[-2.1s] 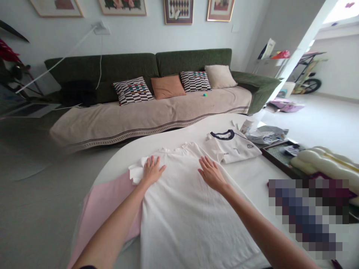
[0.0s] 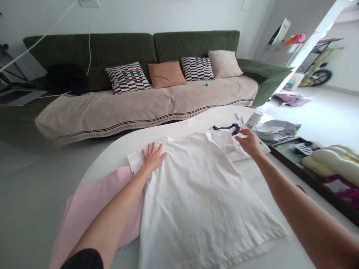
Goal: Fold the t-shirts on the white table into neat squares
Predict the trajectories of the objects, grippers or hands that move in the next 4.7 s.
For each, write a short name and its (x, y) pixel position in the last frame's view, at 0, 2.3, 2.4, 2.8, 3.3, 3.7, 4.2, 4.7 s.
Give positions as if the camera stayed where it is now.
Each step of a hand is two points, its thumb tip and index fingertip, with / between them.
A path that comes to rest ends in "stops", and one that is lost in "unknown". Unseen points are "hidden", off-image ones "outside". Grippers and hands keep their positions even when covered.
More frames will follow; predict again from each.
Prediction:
white t-shirt with pink print: (196, 193) (214, 206) (215, 207) (220, 213) (218, 211) (214, 207) (207, 225) (202, 221)
left hand: (167, 153)/(162, 145) (178, 146)/(179, 145) (179, 146)/(180, 145) (180, 160)/(178, 153) (187, 164)/(181, 153) (243, 163)/(241, 157) (187, 159)/(191, 157) (172, 159)/(160, 146)

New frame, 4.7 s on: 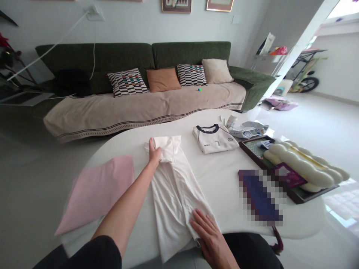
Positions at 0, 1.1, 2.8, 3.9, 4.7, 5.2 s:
white t-shirt with pink print: (175, 194) (175, 189) (162, 246) (167, 187) (167, 191) (165, 185)
left hand: (159, 151)/(149, 141) (176, 133)/(175, 128) outside (170, 187)/(169, 171) (150, 219)/(153, 201) (136, 216)/(135, 200)
right hand: (201, 238)/(189, 223) (194, 236)/(189, 217) outside (170, 180)/(170, 168) (156, 232)/(160, 201) (161, 192)/(156, 191)

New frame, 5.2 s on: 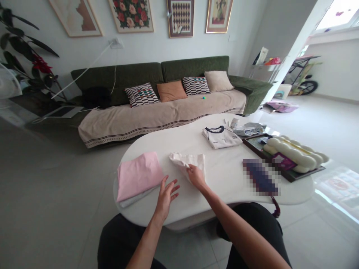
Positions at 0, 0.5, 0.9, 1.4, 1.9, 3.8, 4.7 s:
white t-shirt with pink print: (190, 166) (191, 168) (194, 175) (192, 174) (194, 173) (223, 135) (222, 136)
left hand: (174, 184)/(169, 177) (171, 183)/(178, 183) (181, 179)/(177, 170) (189, 172)/(187, 162) (184, 185)/(183, 177) (218, 146)/(216, 146) (146, 185)/(146, 180)
right hand: (188, 170)/(183, 170) (207, 177)/(208, 176) (212, 182)/(209, 180) (194, 170)/(196, 160) (211, 178)/(213, 172) (238, 138)/(239, 136) (190, 201)/(183, 190)

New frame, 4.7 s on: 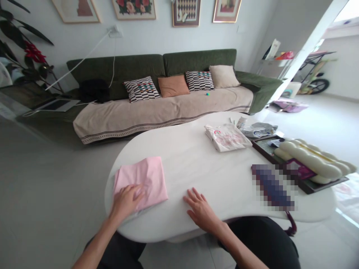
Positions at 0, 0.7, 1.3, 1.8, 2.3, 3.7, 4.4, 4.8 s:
pink t-shirt with colorful print: (141, 183) (140, 191) outside (172, 119) (189, 181) (195, 180) stops
left hand: (141, 190)/(141, 183) (153, 174)/(154, 176) unknown
right hand: (191, 211)/(183, 197) (183, 212)/(177, 187) unknown

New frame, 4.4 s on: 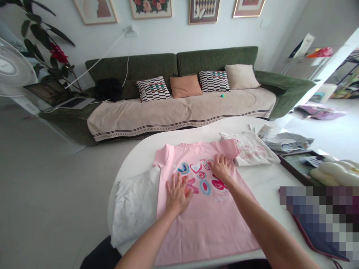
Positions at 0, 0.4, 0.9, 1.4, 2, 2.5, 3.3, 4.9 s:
pink t-shirt with colorful print: (205, 196) (205, 197) (203, 198) (198, 197) (197, 198) (198, 199) (199, 192) (200, 195)
plain grayish-white garment: (136, 204) (136, 204) (132, 197) (133, 192) stops
left hand: (192, 191)/(188, 177) (191, 191)/(188, 177) (147, 185)/(142, 175) (161, 153)/(161, 148) (153, 152)/(151, 151) (187, 183)/(185, 171) (188, 239)/(186, 214) (151, 157)/(149, 156)
right hand: (209, 164)/(215, 156) (198, 180)/(201, 168) stops

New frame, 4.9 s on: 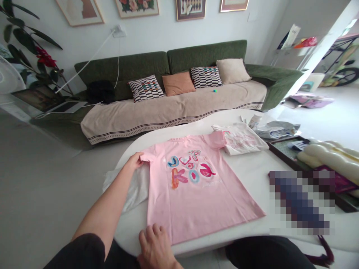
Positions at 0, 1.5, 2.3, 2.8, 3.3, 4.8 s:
pink t-shirt with colorful print: (194, 185) (192, 189) (190, 182) (195, 184) (207, 183) (203, 185)
left hand: (145, 153)/(143, 152) (145, 151)/(146, 150) (145, 151)/(147, 150) (153, 142)/(153, 140) (177, 132)/(176, 129) (177, 148)/(178, 143)

